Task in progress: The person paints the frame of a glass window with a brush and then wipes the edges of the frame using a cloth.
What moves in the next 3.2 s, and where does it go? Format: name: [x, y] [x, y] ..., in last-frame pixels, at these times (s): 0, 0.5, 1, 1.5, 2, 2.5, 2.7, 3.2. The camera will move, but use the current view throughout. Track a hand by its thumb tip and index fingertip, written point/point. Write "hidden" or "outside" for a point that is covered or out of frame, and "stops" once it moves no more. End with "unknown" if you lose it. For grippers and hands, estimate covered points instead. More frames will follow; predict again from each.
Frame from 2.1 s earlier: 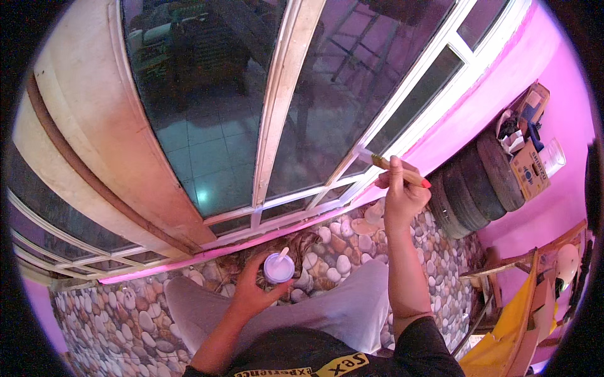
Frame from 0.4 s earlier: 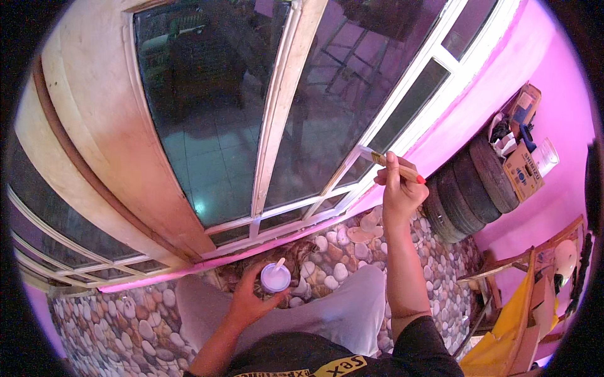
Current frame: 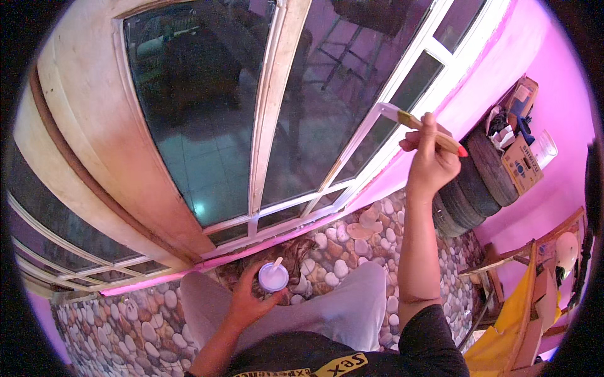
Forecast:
paintbrush with red-tipped wooden handle: [422, 128] [368, 203] [353, 195] [366, 184] [366, 182] [365, 183] [350, 194] [343, 205]
small paint cup with stirring stick: [273, 278] [264, 282] [261, 281] stops
left hand: [285, 293]/[266, 265] [277, 296]/[257, 269] [274, 295]/[253, 269] stops
right hand: [425, 120]/[416, 126] [372, 197]/[369, 198] [352, 194]/[352, 192] [364, 185]/[365, 181] [363, 182]/[364, 179] [363, 183]/[362, 182] [349, 193]/[349, 191] [341, 201]/[341, 199]

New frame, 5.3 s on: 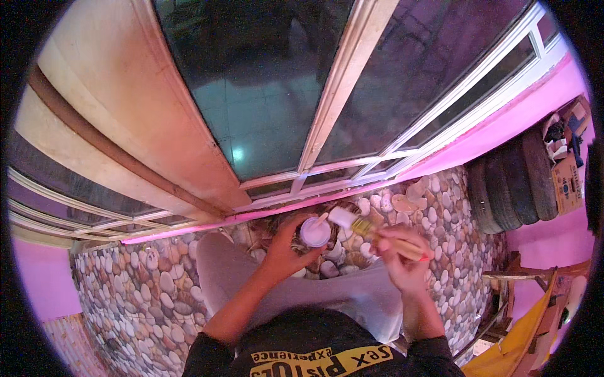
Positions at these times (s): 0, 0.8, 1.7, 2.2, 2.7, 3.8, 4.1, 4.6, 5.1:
paintbrush with red-tipped wooden handle: [379, 236] [366, 242] [409, 202] [402, 183] [400, 182] [406, 177] [421, 171] [416, 177] [402, 174]
small paint cup with stirring stick: [314, 233] [321, 236] [317, 235] [306, 240] [303, 240] stops
left hand: [321, 250]/[310, 217] [328, 251]/[318, 217] [324, 250]/[312, 220] [315, 253]/[300, 227] [312, 253]/[296, 228] stops
right hand: [383, 240]/[382, 236] [363, 252]/[364, 240] [419, 202]/[413, 199] [407, 182]/[403, 182] [407, 180]/[404, 180] [412, 174]/[411, 173] [423, 171]/[422, 169] [420, 175]/[420, 175] [402, 172]/[400, 173]

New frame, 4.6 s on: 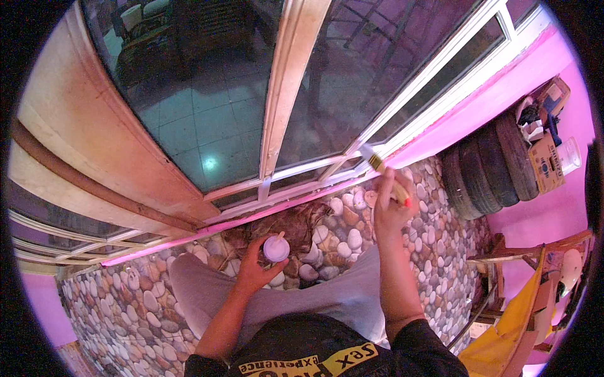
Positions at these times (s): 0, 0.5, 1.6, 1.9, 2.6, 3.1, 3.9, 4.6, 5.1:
paintbrush with red-tipped wooden handle: [385, 173] [370, 171] [367, 174] [385, 160] [441, 125] [486, 95] [541, 50] hidden [564, 132]
right hand: [388, 172]/[389, 171] [370, 169]/[369, 170] [366, 171]/[367, 170] [387, 157]/[387, 157] [448, 119]/[444, 121] [493, 88]/[487, 88] unknown

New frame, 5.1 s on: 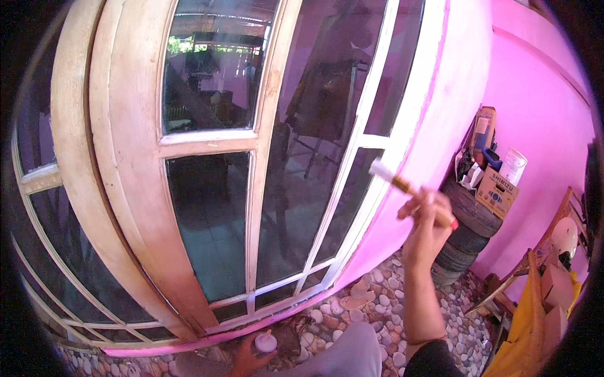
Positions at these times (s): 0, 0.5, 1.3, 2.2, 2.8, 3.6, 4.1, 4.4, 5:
paintbrush with red-tipped wooden handle: [413, 193] [394, 241] [503, 190] hidden hidden hidden hidden hidden hidden
small paint cup with stirring stick: [265, 343] [271, 336] [423, 278] hidden hidden hidden hidden hidden hidden
left hand: [275, 353]/[259, 333] [281, 349]/[262, 328] [404, 309]/[407, 266] unknown
right hand: [428, 194]/[416, 195] [414, 248]/[402, 239] [504, 207]/[495, 202] unknown

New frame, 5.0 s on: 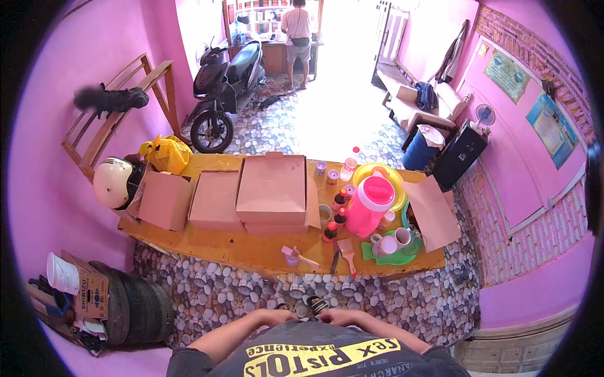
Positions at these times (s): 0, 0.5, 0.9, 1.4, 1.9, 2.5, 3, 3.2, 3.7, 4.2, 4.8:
left hand: [293, 333]/[299, 329] [298, 327]/[294, 326] [301, 330]/[297, 328] [310, 338]/[307, 336] [321, 337]/[316, 337] [328, 338]/[325, 336] [323, 328]/[326, 326] [323, 324]/[324, 320] [322, 327]/[324, 320] [320, 325]/[321, 319] [309, 338]/[312, 337]
right hand: [323, 331]/[320, 328] [317, 334]/[308, 329] [326, 339]/[320, 334] [327, 345]/[319, 343] [342, 345]/[337, 343] [347, 343]/[345, 340] [343, 326]/[347, 331] [339, 324]/[335, 325] [332, 335]/[325, 337] [315, 312]/[314, 314] [319, 324]/[323, 318]

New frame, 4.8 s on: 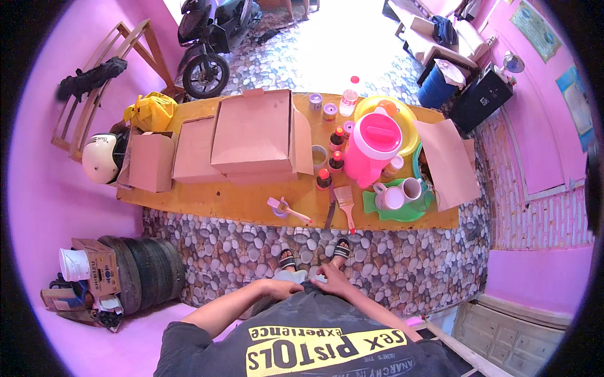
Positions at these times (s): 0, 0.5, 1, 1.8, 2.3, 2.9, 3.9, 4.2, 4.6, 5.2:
red bottle cap: [324, 174] [324, 174] [324, 174] [324, 174] [324, 174] [324, 174] [323, 173] [314, 192] hidden hidden
left hand: [298, 303]/[302, 300] [306, 298]/[311, 293] [316, 292]/[309, 289] [300, 270]/[289, 268] [332, 274]/[331, 270] [321, 239]/[316, 233] [328, 178]/[319, 170] [318, 195]/[312, 188] [312, 205]/[312, 200] [314, 205]/[309, 194]
right hand: [311, 284]/[318, 276] [327, 291]/[325, 293] [342, 284]/[345, 285] [351, 280]/[357, 285] [358, 278]/[359, 282] [347, 265]/[351, 278] [348, 260]/[352, 264] [345, 258]/[348, 263] [337, 251]/[340, 255] [339, 256]/[342, 261]

